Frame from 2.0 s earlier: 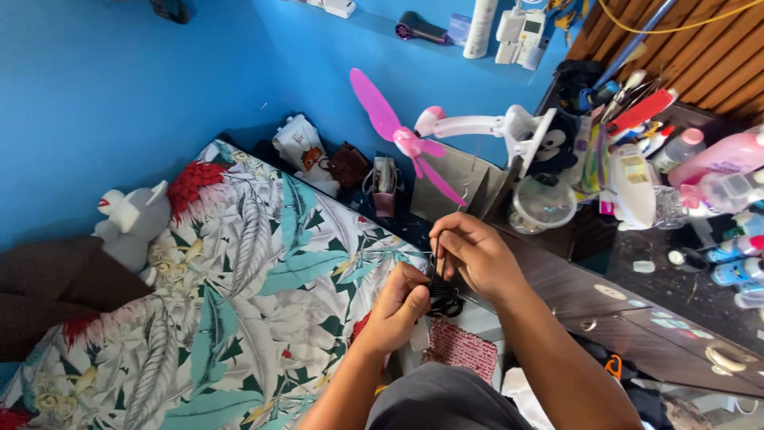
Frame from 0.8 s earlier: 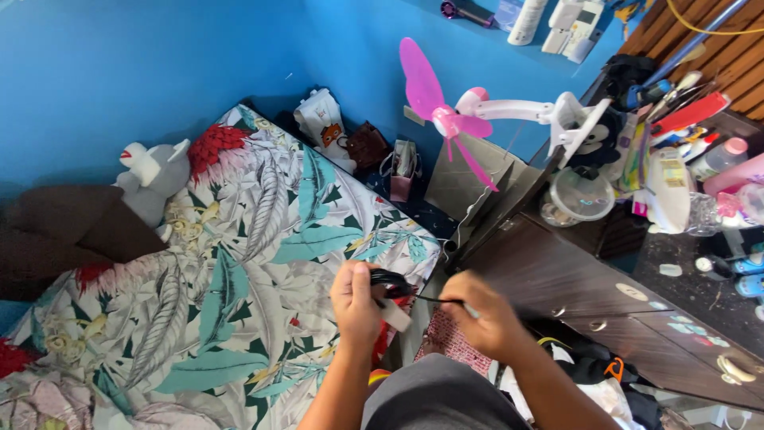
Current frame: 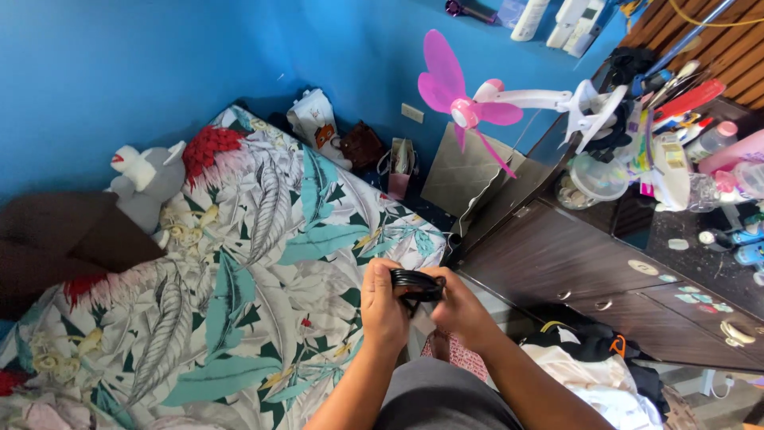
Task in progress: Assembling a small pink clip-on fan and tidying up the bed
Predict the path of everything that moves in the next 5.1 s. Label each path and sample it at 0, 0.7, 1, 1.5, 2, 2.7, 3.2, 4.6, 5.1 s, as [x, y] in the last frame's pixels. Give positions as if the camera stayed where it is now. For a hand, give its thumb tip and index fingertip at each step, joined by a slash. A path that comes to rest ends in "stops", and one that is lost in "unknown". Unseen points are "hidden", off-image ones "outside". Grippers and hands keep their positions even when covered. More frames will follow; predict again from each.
coiled black cable: [414, 284] [421, 262] [478, 249] [593, 189] [653, 42] outside outside outside outside
left hand: [377, 267]/[398, 278] [409, 258]/[404, 250] [474, 245]/[465, 235] [578, 186]/[572, 171] [648, 70]/[622, 38] outside outside [590, 81]/[585, 69] [533, 157]/[530, 155]
right hand: [426, 300]/[406, 298] [449, 295]/[461, 266] [490, 289]/[512, 245] [610, 195]/[604, 180] [680, 33]/[683, 19] outside outside [639, 73]/[632, 64] [593, 97]/[611, 72]

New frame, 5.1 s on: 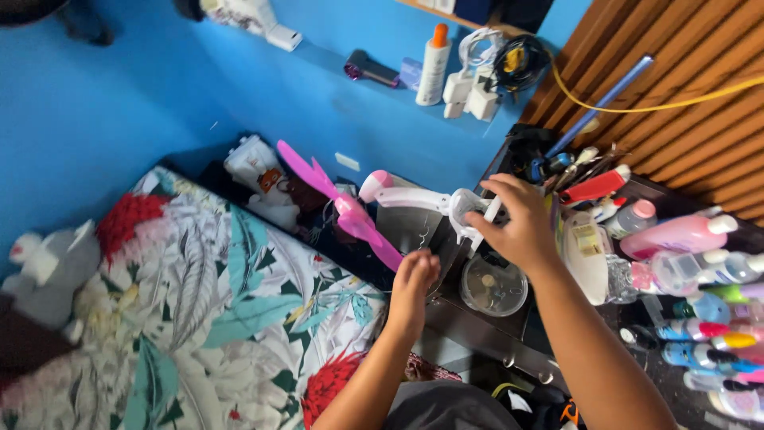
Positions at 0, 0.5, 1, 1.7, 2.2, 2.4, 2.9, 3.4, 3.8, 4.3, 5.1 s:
pink and white clip-on fan: [378, 191] [376, 181] [374, 165] [390, 151] [411, 131] [415, 128] [400, 132] [353, 115] [334, 108] [351, 123] [318, 145]
left hand: [425, 262]/[426, 253] [413, 187]/[413, 191] [427, 180]/[415, 182] [449, 184]/[427, 169] [451, 181]/[443, 169] [451, 180]/[441, 168] [438, 178]/[430, 168] [390, 139]/[385, 148] [378, 142]/[366, 141] [382, 178]/[375, 160] [368, 161]/[360, 155]
right hand: [467, 212]/[482, 185] [440, 198]/[469, 186] [459, 199]/[481, 178] [483, 208]/[480, 198] [473, 211]/[474, 204] [471, 211]/[471, 206] [473, 200]/[464, 197] [441, 192]/[434, 189] [432, 189]/[428, 188] [423, 198]/[419, 196] [449, 204]/[450, 178]

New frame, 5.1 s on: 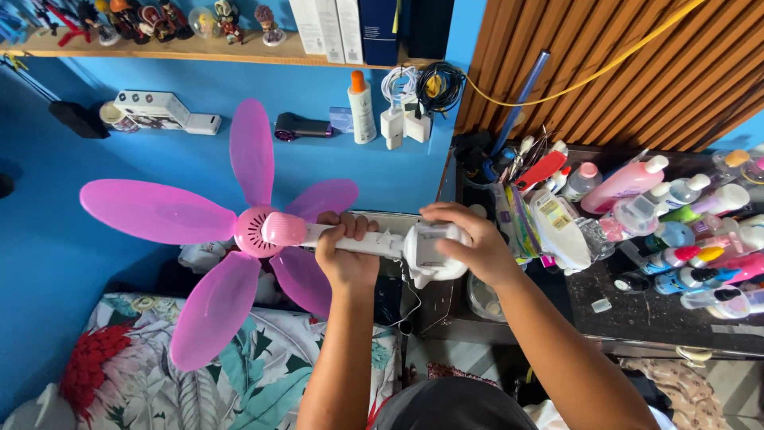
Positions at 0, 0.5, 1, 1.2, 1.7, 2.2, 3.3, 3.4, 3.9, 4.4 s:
pink and white clip-on fan: [286, 231] [308, 237] [356, 173] [370, 167] [421, 160] [407, 143] [389, 162] [390, 163] stops
white fan power cord: [412, 301] [412, 301] [412, 301] [412, 301] [412, 301] [412, 301] [412, 301] [412, 301] [412, 301] [415, 253]
left hand: [341, 228]/[332, 225] [370, 240]/[357, 231] [412, 182]/[394, 179] [417, 180]/[402, 178] [448, 187]/[444, 182] [433, 173]/[436, 172] [418, 182]/[419, 183] [419, 181]/[420, 182] [418, 232]/[410, 202] [411, 289]/[413, 285]
right hand: [436, 244]/[426, 218] [460, 249]/[430, 257] [446, 166]/[446, 196] [442, 159]/[439, 189] [463, 162]/[452, 192] [471, 154]/[449, 168] [473, 185]/[456, 175] [472, 186]/[455, 177] [500, 183]/[492, 173] [459, 250]/[455, 242]

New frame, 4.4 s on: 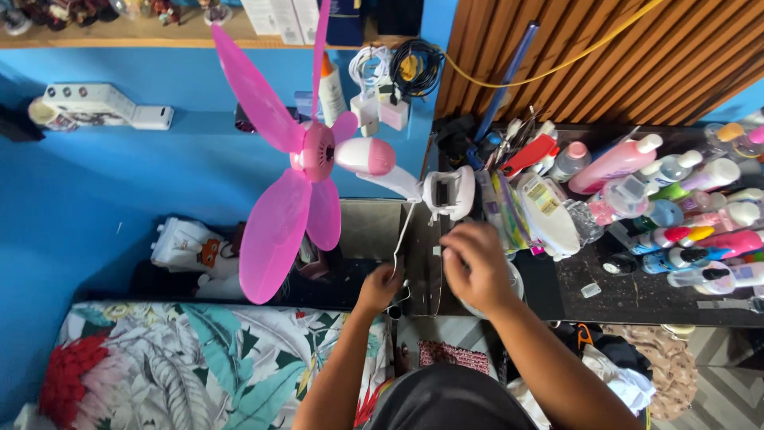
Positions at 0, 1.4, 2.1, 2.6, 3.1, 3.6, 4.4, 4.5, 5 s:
white fan power cord: [399, 248] [362, 279] [359, 269] [373, 269] [372, 264] [340, 284] [347, 274] [352, 283] [363, 265]
left hand: [398, 279]/[399, 274] [345, 285]/[348, 281] [327, 292]/[332, 289] [349, 315]/[352, 311] [359, 322]/[364, 320] [307, 361]/[311, 357] [339, 344]/[342, 341] [346, 345]/[348, 341] [363, 324]/[365, 319]
right hand: [446, 250]/[441, 241] [405, 281]/[408, 284] [400, 287]/[407, 288] [402, 282]/[414, 290] [403, 288]/[412, 289] [401, 283]/[409, 276] [399, 282]/[410, 274] [399, 281]/[409, 272] [403, 274]/[414, 267]

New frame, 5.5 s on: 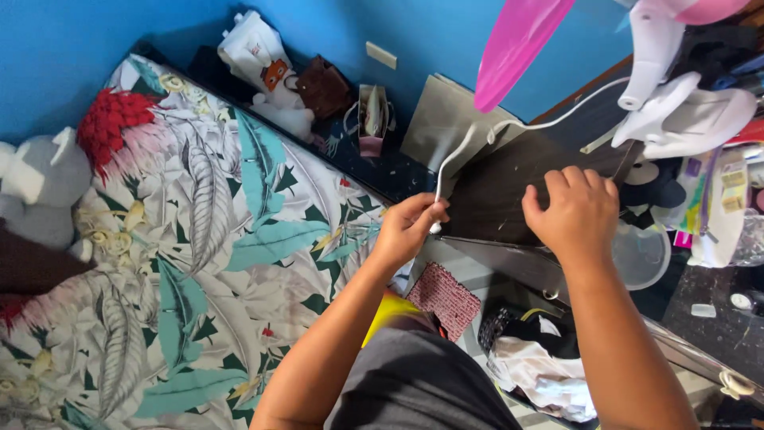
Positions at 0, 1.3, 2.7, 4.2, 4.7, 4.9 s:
white fan power cord: [473, 131] [657, 21] [403, 147] [581, 117] [608, 77] [558, 120]
left hand: [443, 206]/[448, 203] [596, 10]/outside [437, 34]/[438, 9] [545, 159]/[553, 133] [566, 31]/[588, 3] [579, 86]/[585, 68]
right hand: [534, 192]/[552, 187] outside [473, 177]/[475, 138] outside/[749, 70] [727, 17]/outside [750, 54]/[749, 42]

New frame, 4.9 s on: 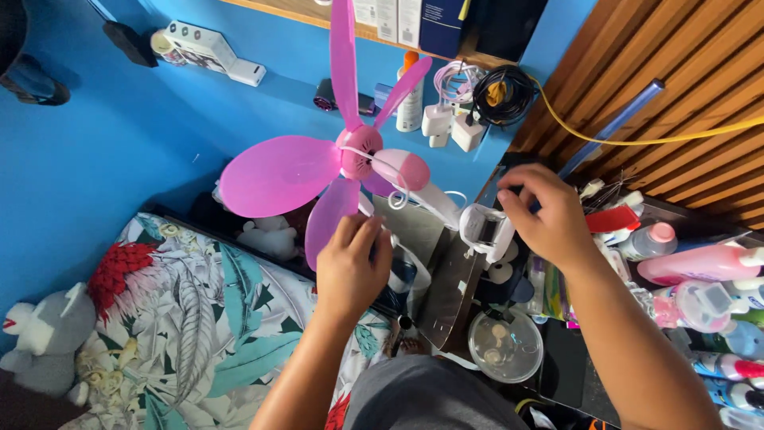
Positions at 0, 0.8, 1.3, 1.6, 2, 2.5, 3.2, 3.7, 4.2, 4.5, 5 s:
white fan power cord: [403, 245] [404, 201] [363, 289] [345, 298] [345, 298] hidden hidden hidden hidden hidden hidden
left hand: [384, 231]/[384, 220] [374, 320]/[373, 312] [305, 412]/[302, 402] outside outside outside outside outside outside outside outside
right hand: [503, 191]/[498, 184] [454, 245]/[453, 246] [375, 345]/[371, 344] [331, 423]/[328, 420] outside outside outside outside outside outside outside

